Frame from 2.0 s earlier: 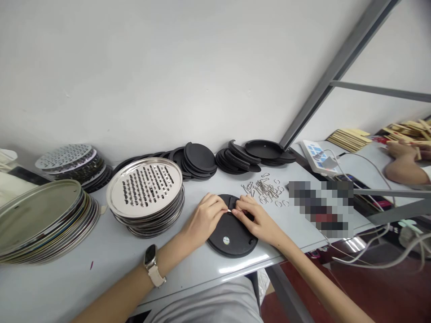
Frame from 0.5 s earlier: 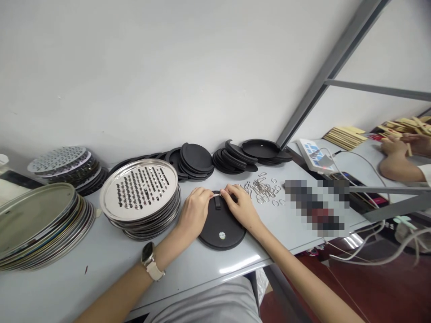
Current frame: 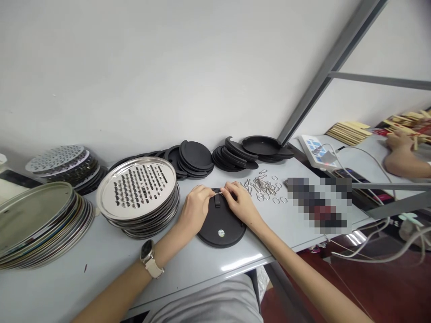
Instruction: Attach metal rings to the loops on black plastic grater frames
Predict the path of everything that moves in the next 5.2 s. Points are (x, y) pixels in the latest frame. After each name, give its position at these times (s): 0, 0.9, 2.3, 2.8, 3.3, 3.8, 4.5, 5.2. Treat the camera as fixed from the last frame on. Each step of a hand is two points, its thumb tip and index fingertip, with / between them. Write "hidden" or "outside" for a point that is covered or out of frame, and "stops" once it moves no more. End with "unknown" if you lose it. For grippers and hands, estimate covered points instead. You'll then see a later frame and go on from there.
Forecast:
small metal clip with ring: (218, 193) (220, 192) (223, 191) (222, 191) (222, 191) (216, 193) (229, 185) (221, 176)
left hand: (209, 194)/(216, 198) (210, 193)/(217, 199) (214, 192)/(220, 199) (214, 192)/(220, 199) (214, 195)/(220, 195) (212, 196)/(219, 194) (211, 195)/(219, 194) (214, 207)/(217, 194)
right hand: (223, 188)/(229, 198) (225, 188)/(231, 198) (228, 188)/(234, 198) (227, 187)/(233, 197) (230, 184)/(229, 193) (222, 193)/(219, 192) (236, 187)/(235, 190) (229, 182)/(221, 177)

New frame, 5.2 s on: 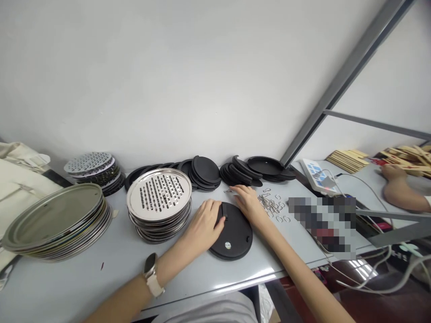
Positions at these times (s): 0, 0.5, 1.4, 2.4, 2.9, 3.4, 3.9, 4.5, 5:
small metal clip with ring: (230, 190) (246, 196) (230, 207) (226, 210) (224, 207) (228, 203) (223, 208) (223, 204) (222, 207)
left hand: (224, 219)/(226, 207) (222, 244)/(218, 212) (218, 244)/(218, 212) (216, 232)/(223, 211) (212, 234)/(223, 212) (211, 235)/(225, 212) (215, 230)/(229, 209) (215, 233)/(229, 216) (213, 233)/(229, 217)
right hand: (236, 197)/(229, 192) (237, 195)/(235, 194) (237, 205)/(236, 207) (235, 211)/(229, 208) (236, 212)/(227, 207) (234, 205)/(232, 202) (230, 213)/(225, 208) (234, 207)/(227, 204) (233, 211)/(225, 206)

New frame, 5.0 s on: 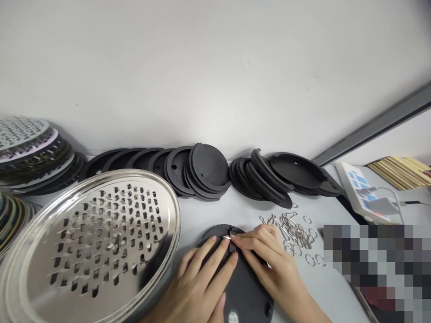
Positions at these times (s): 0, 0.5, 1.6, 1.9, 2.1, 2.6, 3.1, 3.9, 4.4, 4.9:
round black plastic grater frame with sticker: (232, 278) (233, 278) (254, 289) (241, 288) (235, 289) (235, 291) (237, 299) stops
small metal clip with ring: (228, 238) (233, 231) (249, 230) (245, 230) (236, 230) (230, 233) (229, 234) (232, 235) (235, 235) (232, 237)
right hand: (244, 248)/(233, 242) (247, 239)/(240, 235) (258, 236)/(255, 233) (254, 235)/(250, 233) (247, 236)/(242, 234) (244, 237)/(235, 236) (243, 237)/(233, 238) (245, 238)/(235, 242) (247, 239)/(236, 239) (245, 241)/(234, 242)

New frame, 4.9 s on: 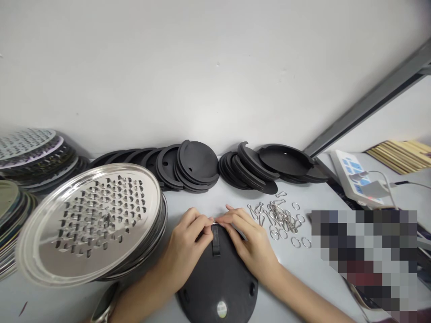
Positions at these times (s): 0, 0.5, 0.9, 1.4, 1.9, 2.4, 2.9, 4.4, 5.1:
left hand: (206, 226)/(212, 233) (205, 226)/(209, 235) (209, 226)/(215, 234) (206, 229)/(210, 239) (206, 229)/(209, 240) (210, 226)/(215, 236) (211, 227)/(215, 238) (211, 220)/(220, 225) (213, 222)/(222, 229)
right hand: (227, 224)/(215, 224) (227, 226)/(214, 224) (230, 226)/(219, 224) (228, 226)/(217, 228) (228, 226)/(217, 227) (230, 222)/(223, 227) (227, 225)/(223, 227) (229, 222)/(229, 235) (232, 223)/(230, 234)

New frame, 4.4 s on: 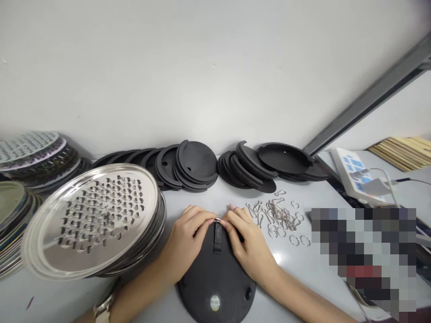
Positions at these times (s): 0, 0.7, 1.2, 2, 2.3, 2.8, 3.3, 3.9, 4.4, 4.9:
round black plastic grater frame with sticker: (217, 269) (216, 267) (218, 266) (217, 266) (218, 266) (218, 266) (219, 267) (220, 268) (222, 283) (223, 278)
small metal clip with ring: (218, 219) (220, 218) (222, 217) (222, 218) (222, 218) (223, 219) (223, 219) (221, 220) (215, 236) (216, 240)
left hand: (209, 218)/(217, 222) (211, 220)/(220, 226) (213, 218)/(223, 226) (212, 217)/(219, 226) (212, 218)/(220, 226) (213, 217)/(221, 227) (213, 217)/(218, 230) (223, 231)/(223, 221) (210, 233)/(214, 243) (209, 238)/(199, 254)
right hand: (227, 220)/(227, 233) (229, 221)/(228, 231) (233, 223)/(225, 231) (232, 223)/(227, 233) (229, 222)/(229, 234) (231, 223)/(227, 234) (233, 224)/(229, 234) (233, 225)/(229, 235) (231, 236)/(221, 245) (237, 241)/(221, 250)

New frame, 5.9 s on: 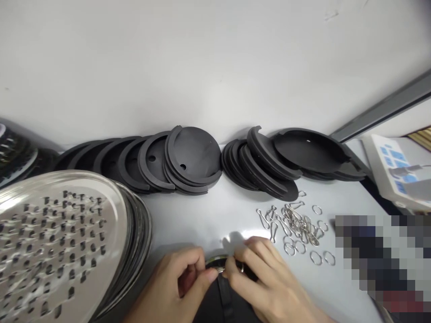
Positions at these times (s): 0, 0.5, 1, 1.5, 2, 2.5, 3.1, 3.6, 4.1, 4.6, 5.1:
round black plastic grater frame with sticker: (226, 302) (230, 304) (228, 308) (226, 312) (212, 320) outside outside outside outside outside outside
small metal clip with ring: (222, 270) (225, 276) (223, 272) (221, 250) (209, 249) (209, 254) (208, 261) (210, 263) (211, 261) stops
left hand: (212, 267)/(195, 290) (217, 272)/(207, 295) (220, 300)/(207, 282) (222, 287)/(214, 253) (190, 256)/(207, 239) (198, 251)/(202, 266) (191, 278)/(209, 262) (196, 282)/(212, 275) (207, 306)/(212, 270) outside/(209, 266) outside/(209, 262)
right hand: (241, 274)/(224, 276) (239, 287)/(226, 280) (243, 287)/(230, 283) (236, 257)/(237, 272) (221, 248)/(225, 262) (218, 254)/(225, 268) (220, 259)/(226, 274) (220, 262)/(226, 277) (223, 258)/(226, 276) (222, 260)/(227, 277) (226, 264)/(227, 274)

